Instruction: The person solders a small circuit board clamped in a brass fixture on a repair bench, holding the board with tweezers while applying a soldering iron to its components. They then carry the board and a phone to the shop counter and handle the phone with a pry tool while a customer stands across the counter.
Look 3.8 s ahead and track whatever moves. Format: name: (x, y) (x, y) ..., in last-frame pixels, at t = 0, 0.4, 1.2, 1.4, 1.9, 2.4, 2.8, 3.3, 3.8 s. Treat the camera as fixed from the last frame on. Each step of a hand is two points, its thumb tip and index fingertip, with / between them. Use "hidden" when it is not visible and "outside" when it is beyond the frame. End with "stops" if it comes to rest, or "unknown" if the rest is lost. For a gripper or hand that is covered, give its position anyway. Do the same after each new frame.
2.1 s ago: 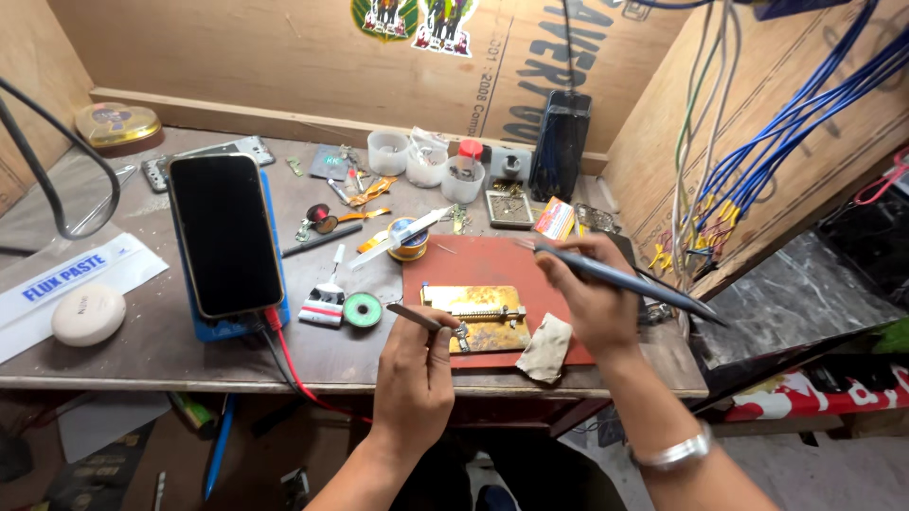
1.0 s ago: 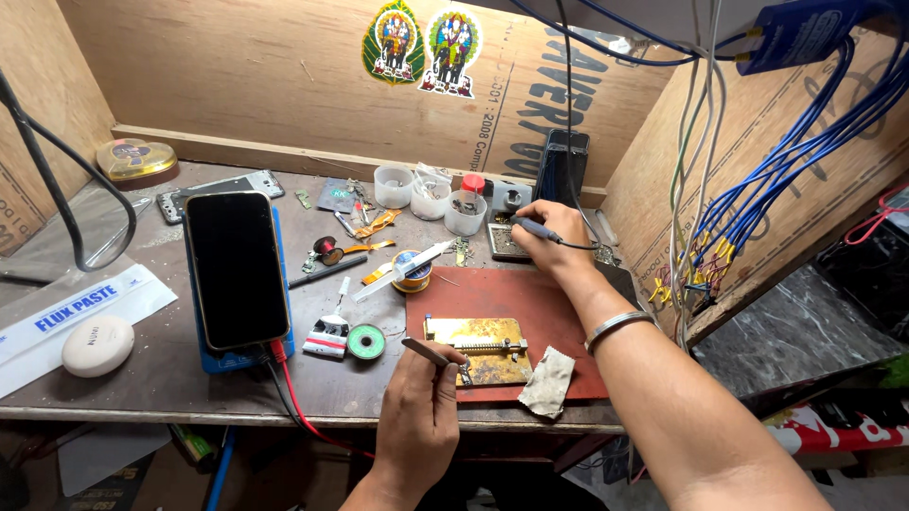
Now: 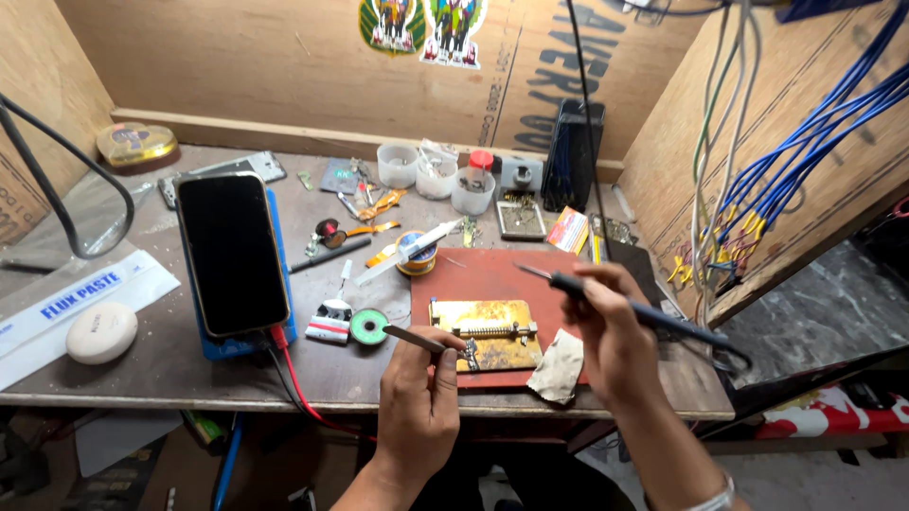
blue-grey soldering iron: (614, 302) (630, 382) outside outside outside outside (550, 482) (573, 454) (584, 441)
metal tweezers: (425, 342) (373, 414) outside outside outside (254, 463) (292, 433) (321, 405) (344, 391)
small black circuit board: (470, 353) (470, 353) (470, 353) (470, 353) (470, 353) (470, 353) (470, 353) (436, 437) (443, 431)
left hand: (448, 349)/(456, 347) (414, 417)/(423, 412) (310, 497)/(321, 478) (286, 507)/(296, 493) (310, 469)/(316, 460) (346, 420)/(354, 411) (373, 399)/(382, 391) (395, 380)/(403, 372) (415, 367)/(423, 361)
right hand: (595, 289)/(579, 276) (635, 371)/(593, 368) outside/(488, 489) outside/(459, 504) outside/(459, 474) (465, 491)/(479, 441) (485, 458)/(497, 417) (505, 445)/(519, 402) (516, 431)/(533, 393)

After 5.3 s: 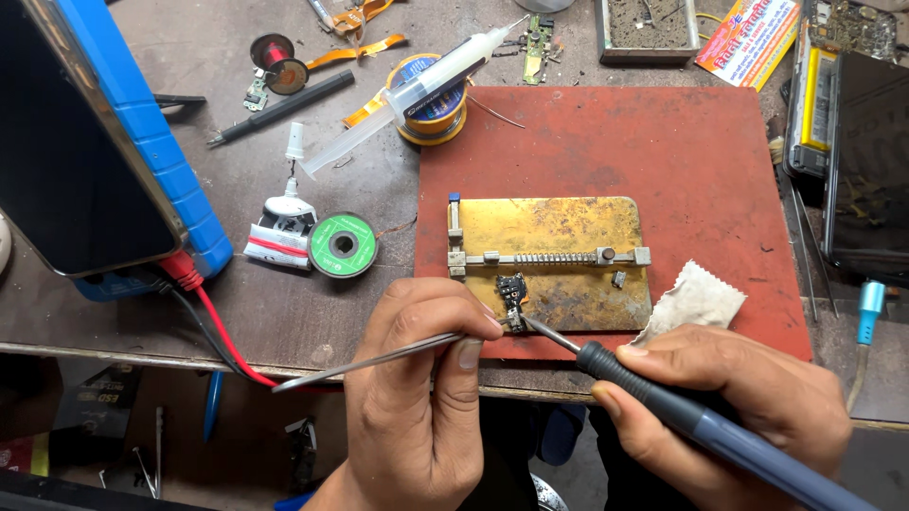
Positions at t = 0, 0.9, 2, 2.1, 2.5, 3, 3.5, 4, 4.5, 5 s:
blue-grey soldering iron: (699, 422) (707, 406) (712, 389) (712, 387) (728, 381) (725, 377) (737, 379) (742, 386) (746, 383) (752, 383)
metal tweezers: (391, 358) (409, 340) (424, 319) (425, 316) (429, 314) (429, 310) (447, 310) (455, 311) (461, 312) (464, 316)
small black circuit board: (513, 299) (522, 290) (526, 280) (526, 279) (528, 276) (532, 277) (539, 279) (542, 278) stops
left hand: (475, 330)/(486, 324) (490, 312)/(501, 306) (504, 292)/(516, 285) (505, 291)/(517, 283) (508, 286)/(521, 278) (514, 284)/(527, 273) (528, 286)/(542, 275) (536, 287)/(549, 280) (542, 288)/(556, 280) (543, 292)/(558, 280)
right hand: (614, 387)/(638, 350) (617, 372)/(648, 336) (626, 358)/(648, 325) (626, 358)/(648, 325) (637, 350)/(668, 313) (635, 351)/(662, 306) (645, 353)/(675, 309) (653, 357)/(675, 316) (655, 356)/(677, 310) (659, 358)/(684, 314)

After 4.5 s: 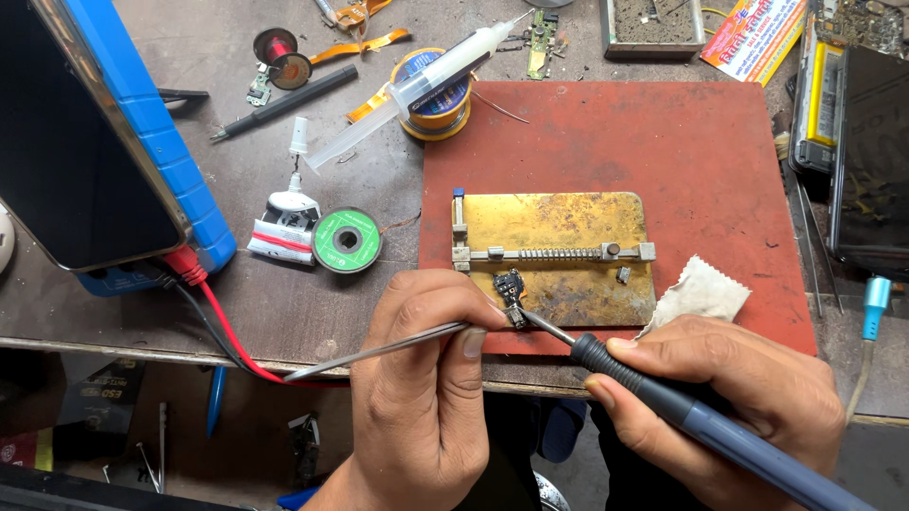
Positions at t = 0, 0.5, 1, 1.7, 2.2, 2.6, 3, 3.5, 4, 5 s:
blue-grey soldering iron: (687, 414) (694, 414) (700, 415) (706, 404) (703, 406) (701, 406) (699, 406) (708, 403) (710, 399) (704, 391)
metal tweezers: (395, 345) (397, 349) (399, 349) (406, 342) (410, 340) (410, 340) (409, 342) (409, 338) (410, 332) (404, 324)
small black circuit board: (511, 295) (515, 298) (517, 298) (520, 295) (522, 293) (523, 293) (523, 293) (522, 291) (521, 286) (515, 277)
left hand: (480, 319)/(491, 313) (480, 323)/(493, 313) (482, 324)/(495, 314) (489, 322)/(498, 310) (488, 319)/(501, 308) (488, 318)/(501, 308) (488, 318)/(501, 308) (489, 316)/(502, 306) (489, 312)/(502, 301) (484, 301)/(497, 290)
right hand: (603, 383)/(624, 338) (607, 385)/(631, 341) (610, 386)/(631, 341) (617, 379)/(638, 338) (616, 383)/(640, 336) (615, 381)/(637, 333) (610, 380)/(636, 330) (621, 380)/(641, 332) (619, 374)/(645, 327) (614, 369)/(635, 321)

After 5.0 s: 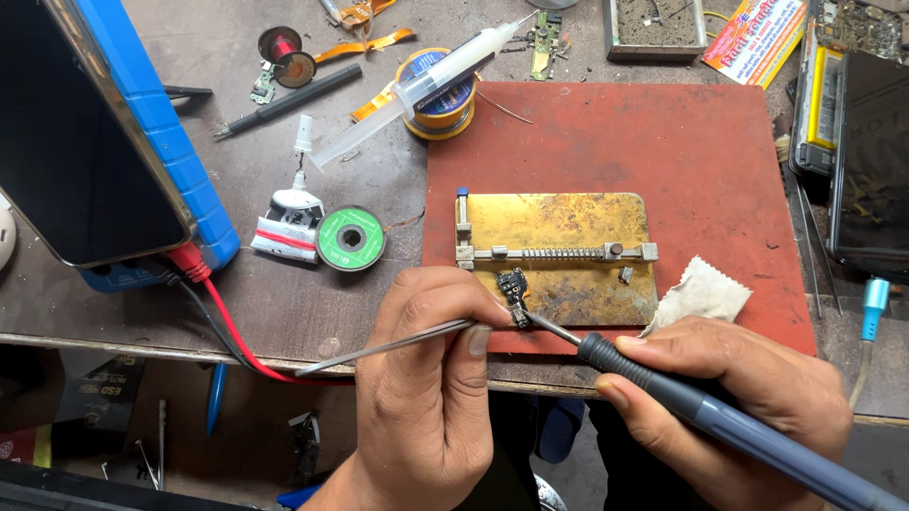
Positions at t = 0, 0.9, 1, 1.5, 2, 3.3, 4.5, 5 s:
blue-grey soldering iron: (702, 409) (694, 402) (697, 400) (699, 395) (697, 389) (695, 376) (694, 368) (697, 364)
metal tweezers: (403, 342) (402, 327) (403, 326) (402, 321) (401, 317) (397, 312) (397, 298) (396, 294)
small black circuit board: (514, 295) (510, 286) (510, 285) (511, 280) (508, 275) (503, 261) (500, 250) (499, 246)
left hand: (483, 319)/(496, 309) (478, 313)/(490, 302) (478, 311)/(491, 300) (478, 306)/(491, 295) (478, 301)/(490, 290) (477, 292)/(488, 284) (474, 281)/(485, 274) (474, 278)/(485, 270)
right hand: (611, 384)/(633, 337) (609, 377)/(631, 335) (612, 375)/(633, 333) (611, 368)/(637, 327) (610, 367)/(632, 325) (608, 356)/(630, 314) (608, 348)/(631, 305) (609, 341)/(634, 303)

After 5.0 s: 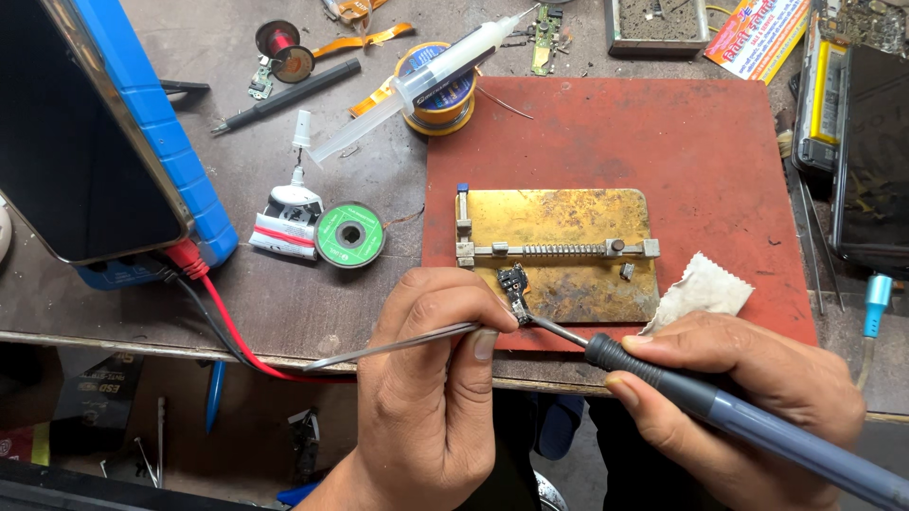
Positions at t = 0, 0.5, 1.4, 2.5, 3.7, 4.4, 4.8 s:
blue-grey soldering iron: (713, 406) (711, 400) (705, 390) (706, 379) (704, 363) (705, 355) (705, 350)
metal tweezers: (409, 341) (410, 336) (409, 327) (406, 312) hidden (405, 285) (404, 278)
small black circuit board: (514, 291) (515, 288) (514, 280) (514, 268) hidden (516, 246) (518, 242)
left hand: (488, 323)/(500, 317) (489, 318)/(500, 311) (487, 309)/(500, 303) (485, 297)/(499, 285) unknown
right hand: (622, 378)/(648, 339) (623, 377)/(647, 335) (618, 371)/(639, 325) (616, 359)/(639, 314) (612, 346)/(637, 299) (617, 339)/(641, 293) (619, 332)/(642, 289)

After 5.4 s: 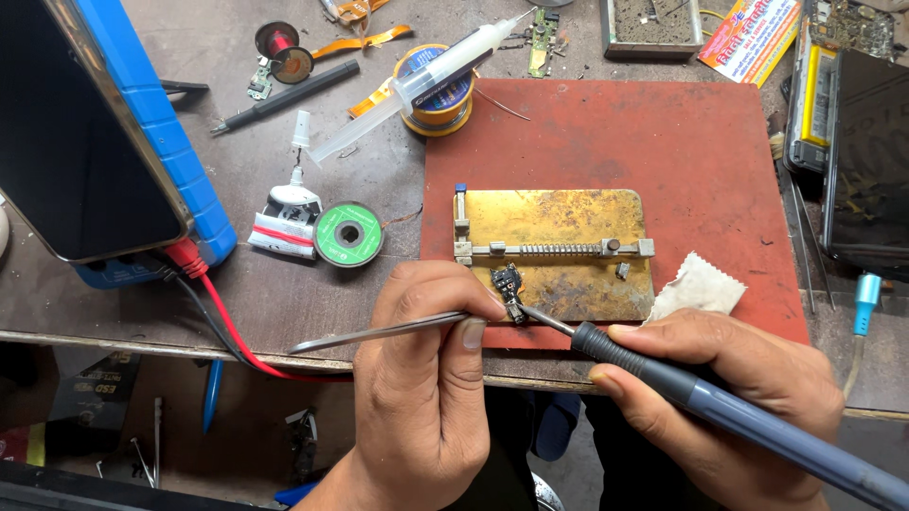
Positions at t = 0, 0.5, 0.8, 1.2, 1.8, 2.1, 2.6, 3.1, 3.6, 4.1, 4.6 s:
blue-grey soldering iron: (695, 395) (699, 393) (706, 389) (722, 386) (729, 378) (727, 375) (729, 377) (702, 389) (686, 395) (683, 396) (675, 397)
metal tweezers: (398, 328) (401, 327) (402, 325) (445, 316) (531, 311) (527, 290) (414, 271) (402, 284) (428, 285) (429, 295) (422, 293)
small black circuit board: (510, 291) (512, 288) (513, 287) (511, 285) (528, 280) (519, 275) (528, 286) (528, 286) (526, 289) (522, 290) (517, 291)
left hand: (476, 314)/(489, 303) (480, 314)/(492, 303) (479, 312)/(491, 302) (513, 348)/(484, 314) (503, 333)/(494, 332) (504, 325)/(488, 323) (479, 314)/(461, 305) (461, 287)/(481, 268) (471, 288)/(481, 286) (471, 291)/(481, 290) (468, 291)/(476, 293)
right hand: (608, 374)/(631, 331) (611, 373)/(635, 327) (616, 366)/(644, 323) (634, 353)/(665, 314) (637, 343)/(671, 305) (636, 342)/(670, 304) (643, 348)/(673, 304) (620, 372)/(634, 321) (610, 377)/(618, 325) (608, 378)/(615, 326) (600, 381)/(610, 325)

